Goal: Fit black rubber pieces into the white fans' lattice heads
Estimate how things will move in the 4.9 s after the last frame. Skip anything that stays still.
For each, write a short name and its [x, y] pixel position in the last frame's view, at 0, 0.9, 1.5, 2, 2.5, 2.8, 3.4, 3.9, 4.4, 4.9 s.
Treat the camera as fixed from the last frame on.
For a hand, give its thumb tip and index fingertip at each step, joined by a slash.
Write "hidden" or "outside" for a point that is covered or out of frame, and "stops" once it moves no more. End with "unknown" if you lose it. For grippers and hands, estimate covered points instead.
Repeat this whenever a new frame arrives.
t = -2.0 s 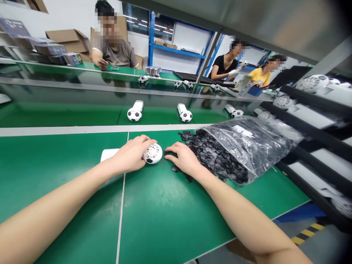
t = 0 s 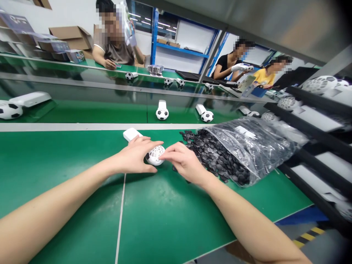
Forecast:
white soccer-ball handheld fan: [149, 150] [150, 147] [150, 149] [149, 148] [151, 149] [155, 150] stops
black rubber piece: [161, 158] [156, 159] [155, 161] [156, 161] [157, 161] [151, 162] hidden hidden hidden hidden
black rubber piece: hidden hidden hidden hidden hidden hidden [170, 151] [167, 156] [160, 162] [156, 163]
left hand: [155, 169]/[162, 144] [159, 165]/[161, 146] [160, 166]/[161, 145] [156, 162]/[159, 146] [158, 169]/[161, 147] [156, 170]/[164, 149] [147, 167]/[163, 152] [154, 167]/[162, 149] [155, 168]/[164, 154] [159, 167]/[164, 154]
right hand: [168, 157]/[159, 160] [158, 160]/[158, 145] [158, 160]/[158, 145] [157, 161]/[157, 147] [182, 143]/[182, 141] [181, 145]/[178, 148] [172, 154]/[168, 150] [169, 155]/[168, 156] [162, 162]/[160, 161] [157, 164]/[163, 162]

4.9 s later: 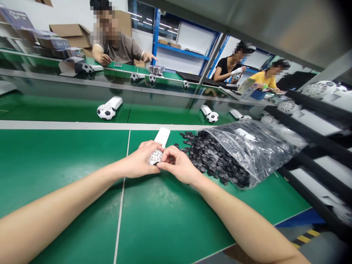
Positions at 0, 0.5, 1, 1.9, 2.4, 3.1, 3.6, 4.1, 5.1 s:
black rubber piece: [156, 164] [155, 162] [150, 158] [147, 157] hidden hidden hidden hidden hidden
black rubber piece: hidden hidden hidden [158, 159] [158, 159] [157, 157] [157, 159] [158, 158] [150, 151]
left hand: [159, 168]/[164, 154] [160, 169]/[164, 153] [154, 163]/[161, 150] [158, 164]/[160, 150] [160, 163]/[161, 153] [158, 161]/[160, 152] [157, 162]/[160, 153] [159, 161]/[161, 153] [150, 156]/[155, 145]
right hand: [157, 165]/[163, 162] [177, 146]/[173, 143] [175, 154]/[174, 154] [162, 157]/[158, 158] [160, 158]/[158, 158] [158, 157]/[158, 157] [159, 159]/[158, 159] [158, 159]/[160, 157] [171, 147]/[171, 147]

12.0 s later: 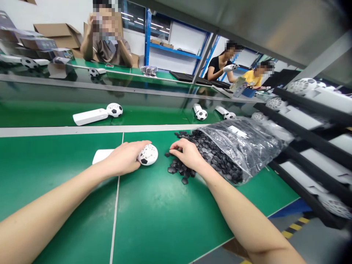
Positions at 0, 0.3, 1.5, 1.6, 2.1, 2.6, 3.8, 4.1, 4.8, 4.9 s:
white soccer-ball handheld fan: [139, 155] [140, 154] [143, 154] [143, 154] [144, 155] [144, 155] [150, 152] [153, 153] stops
black rubber piece: hidden [166, 154] [156, 165] [156, 164] [155, 163] [156, 164] [146, 166] hidden hidden hidden
black rubber piece: hidden hidden hidden hidden hidden hidden hidden [170, 148] [156, 163] [154, 166]
left hand: [139, 159]/[151, 143] [138, 158]/[154, 144] [160, 171]/[157, 148] [160, 168]/[157, 149] [159, 167]/[157, 152] [160, 167]/[158, 151] [155, 172]/[162, 154] [154, 173]/[161, 155] [149, 171]/[158, 150] [153, 172]/[159, 149]
right hand: [170, 150]/[170, 150] [166, 155]/[166, 154] [159, 165]/[158, 166] [159, 163]/[160, 162] [157, 163]/[154, 150] [158, 164]/[155, 150] [171, 152]/[168, 151] [172, 149]/[167, 148] [160, 162]/[155, 165] [158, 165]/[154, 167]

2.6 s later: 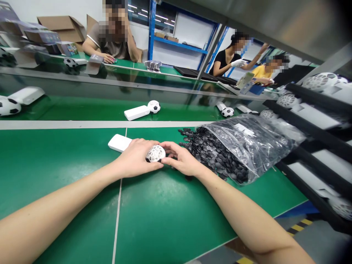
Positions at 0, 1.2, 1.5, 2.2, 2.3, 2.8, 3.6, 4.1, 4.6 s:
white soccer-ball handheld fan: [147, 151] [153, 149] [156, 149] stops
black rubber piece: [159, 161] [149, 162] hidden hidden hidden hidden hidden hidden hidden
black rubber piece: hidden hidden [173, 145] [160, 159] [157, 163] [155, 162] [155, 160] [153, 160] [146, 156]
left hand: [163, 164]/[161, 148] [158, 168]/[165, 150] [157, 169]/[164, 152] [152, 168]/[161, 147] [156, 169]/[162, 146] [161, 169]/[164, 147] [160, 166]/[165, 147] [159, 166]/[162, 147] [152, 160]/[158, 145]
right hand: [161, 161]/[158, 146] [174, 148]/[171, 148] [176, 146]/[171, 144] [164, 159]/[159, 161] [161, 162]/[157, 164] [158, 162]/[156, 162] [158, 158]/[160, 146] [181, 145]/[180, 145] [184, 141]/[179, 139]

